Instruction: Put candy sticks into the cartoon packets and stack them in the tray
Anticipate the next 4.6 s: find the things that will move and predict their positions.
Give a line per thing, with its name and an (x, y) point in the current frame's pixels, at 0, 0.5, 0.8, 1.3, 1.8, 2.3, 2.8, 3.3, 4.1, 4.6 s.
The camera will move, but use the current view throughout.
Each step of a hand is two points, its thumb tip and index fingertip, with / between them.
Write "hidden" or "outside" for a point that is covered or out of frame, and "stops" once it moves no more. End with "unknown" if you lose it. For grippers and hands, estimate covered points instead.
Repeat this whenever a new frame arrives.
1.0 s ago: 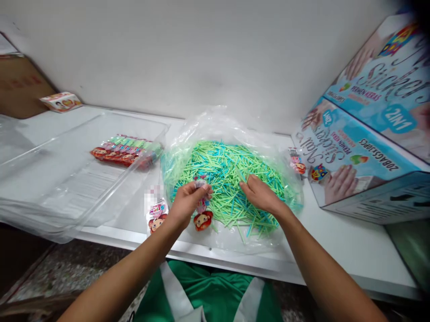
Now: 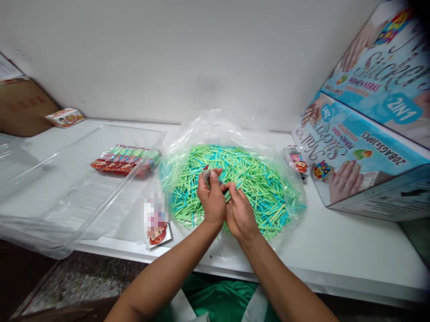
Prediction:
cartoon girl packet: (210, 174) (220, 181) (208, 199) (214, 211) (215, 231) (217, 254) (218, 249) (222, 254) (223, 254) (221, 261)
bunch of green and blue candy sticks: (226, 186) (225, 209) (236, 203) (228, 211) (228, 214) (228, 217) (226, 217) (228, 219) (230, 223) (228, 228)
left hand: (216, 174)/(218, 174) (224, 177)/(227, 179) (219, 200)/(219, 201) (219, 214)/(219, 217) (229, 230)/(230, 229) (233, 221)/(229, 228) (228, 218)/(230, 223) (229, 221)/(233, 229) (231, 225)/(236, 230) (229, 228)/(234, 237)
right hand: (233, 182)/(225, 187) (225, 213)/(225, 217) (235, 210)/(237, 214) (233, 221)/(239, 223) (243, 222)/(217, 204) (234, 190)/(223, 185) (232, 210)/(230, 209) (231, 210)/(229, 211) (232, 215)/(228, 213) (230, 215)/(223, 211)

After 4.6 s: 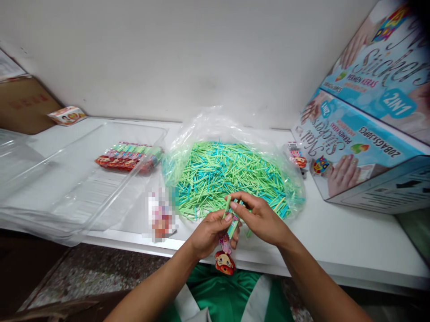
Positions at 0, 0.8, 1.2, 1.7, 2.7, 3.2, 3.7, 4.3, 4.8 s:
cartoon girl packet: (225, 246) (223, 241) (203, 234) (207, 244) (207, 212) (194, 202) (101, 149) (100, 151) (111, 154)
bunch of green and blue candy sticks: (231, 216) (231, 220) (205, 207) (211, 217) (210, 212) (195, 195) (105, 137) (106, 144) hidden
left hand: (232, 216)/(236, 225) (233, 218)/(238, 222) (209, 206)/(211, 208) (216, 212)/(216, 214) (211, 216)/(214, 199) (195, 206)/(197, 205) (107, 143)/(101, 138) (105, 141)/(92, 135) (111, 165)/(115, 156)
right hand: (233, 205)/(226, 202) (234, 201)/(230, 206) (237, 216)/(235, 217) (234, 199)/(226, 187) (220, 209)/(215, 210) (213, 191)/(209, 189) (228, 187)/(228, 187) (228, 187)/(229, 187) (222, 188)/(223, 187)

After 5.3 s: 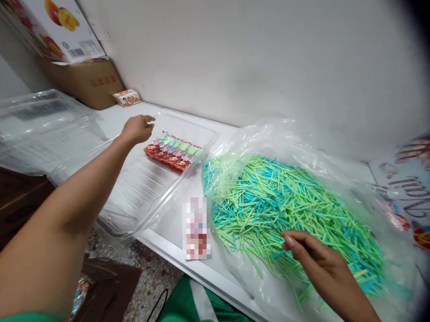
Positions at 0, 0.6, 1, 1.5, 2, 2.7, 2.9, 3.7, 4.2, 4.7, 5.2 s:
cartoon girl packet: (197, 229) (197, 229) (197, 229) (197, 229) (192, 228) (256, 312) outside (261, 301) (265, 266) (267, 239) (295, 197)
bunch of green and blue candy sticks: hidden hidden hidden hidden hidden hidden hidden (305, 251) (334, 231) (321, 228) (307, 225)
left hand: (152, 127)/(153, 121) (167, 151)/(168, 146) (159, 133)/(157, 126) (197, 219)/(184, 213) (187, 216)/(181, 214) (243, 283)/(242, 275) (281, 295)/(277, 274) (277, 273)/(273, 271) (280, 241)/(274, 239) (285, 222)/(277, 218) (312, 199)/(307, 199)
right hand: (289, 243)/(282, 237) (292, 252)/(286, 241) (283, 243)/(278, 233) (289, 280)/(279, 272) (313, 312)/(296, 296) (266, 307)/(259, 273) (267, 311)/(267, 320) (308, 246)/(306, 244) (323, 227)/(317, 232) (329, 227)/(321, 228) (321, 233)/(313, 234)

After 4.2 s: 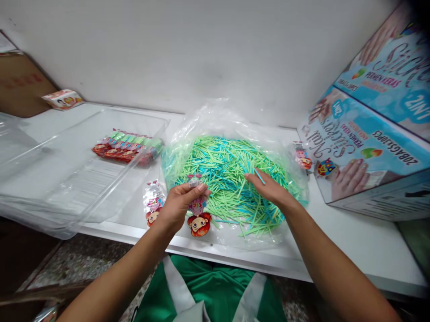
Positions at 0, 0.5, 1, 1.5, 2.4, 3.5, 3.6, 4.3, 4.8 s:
cartoon girl packet: (198, 208) (197, 189) (219, 155) (232, 156) (213, 199) (212, 238) (213, 238) (219, 240) (219, 242)
bunch of green and blue candy sticks: (255, 175) (246, 176) (237, 176) (237, 179) (237, 185) (229, 197) (229, 197) (234, 201) (233, 203)
left hand: (206, 187)/(207, 190) (207, 172)/(207, 173) (228, 153)/(229, 155) (238, 153)/(238, 155) (228, 195)/(225, 197) (232, 208)/(229, 220) (232, 209)/(229, 219) (233, 210)/(233, 217) (232, 212)/(233, 219)
right hand: (247, 174)/(247, 180) (252, 174)/(249, 177) (245, 179)/(242, 181) (233, 185)/(233, 189) (236, 193)/(245, 200) (234, 203)/(227, 190) (236, 199)/(234, 197) (239, 201)/(236, 202) (240, 201)/(237, 200)

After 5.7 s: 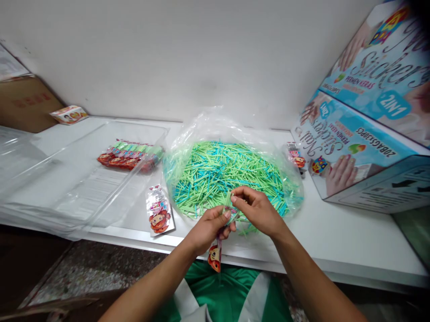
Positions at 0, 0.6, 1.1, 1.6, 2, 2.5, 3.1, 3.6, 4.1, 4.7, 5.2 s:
cartoon girl packet: (217, 242) (217, 242) (217, 220) (214, 201) (215, 201) (123, 146) (109, 154) stops
cartoon girl packet: (159, 210) (159, 210) (159, 210) (159, 210) (159, 210) (159, 210) (159, 210) (159, 210) (157, 211) (188, 240) (185, 236)
bunch of green and blue candy sticks: (230, 207) (232, 208) (218, 199) (213, 200) (213, 193) (125, 132) (118, 145) hidden hidden hidden hidden
left hand: (232, 212)/(232, 220) (232, 212)/(232, 220) (221, 202)/(225, 208) (221, 210)/(217, 190) (212, 203)/(213, 199) (128, 134)/(122, 132) (151, 156)/(151, 152) (152, 186)/(150, 188) (148, 202)/(147, 207) (185, 220)/(186, 216) (192, 214)/(194, 217)
right hand: (232, 198)/(230, 198) (235, 200)/(233, 197) (228, 200)/(229, 198) (230, 194)/(227, 196) (225, 186)/(222, 187) (237, 178)/(236, 180) (233, 179)/(233, 180) (226, 194)/(225, 194) (232, 213)/(230, 211) (193, 233)/(194, 238) (229, 209)/(229, 211)

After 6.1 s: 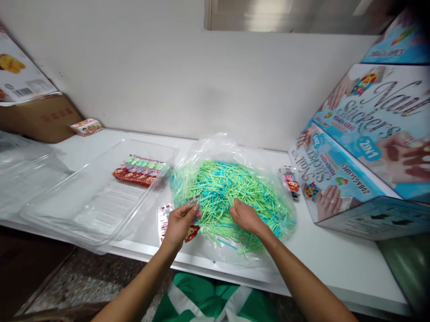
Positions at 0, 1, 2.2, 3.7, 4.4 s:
cartoon girl packet: (193, 220) (221, 191) (213, 255) (211, 252) (215, 234)
bunch of green and blue candy sticks: hidden hidden (223, 223) (228, 235) (224, 235)
left hand: (201, 208)/(200, 209) (224, 184)/(224, 188) (228, 223)/(225, 230) (223, 241)/(223, 242) (215, 237)/(221, 233)

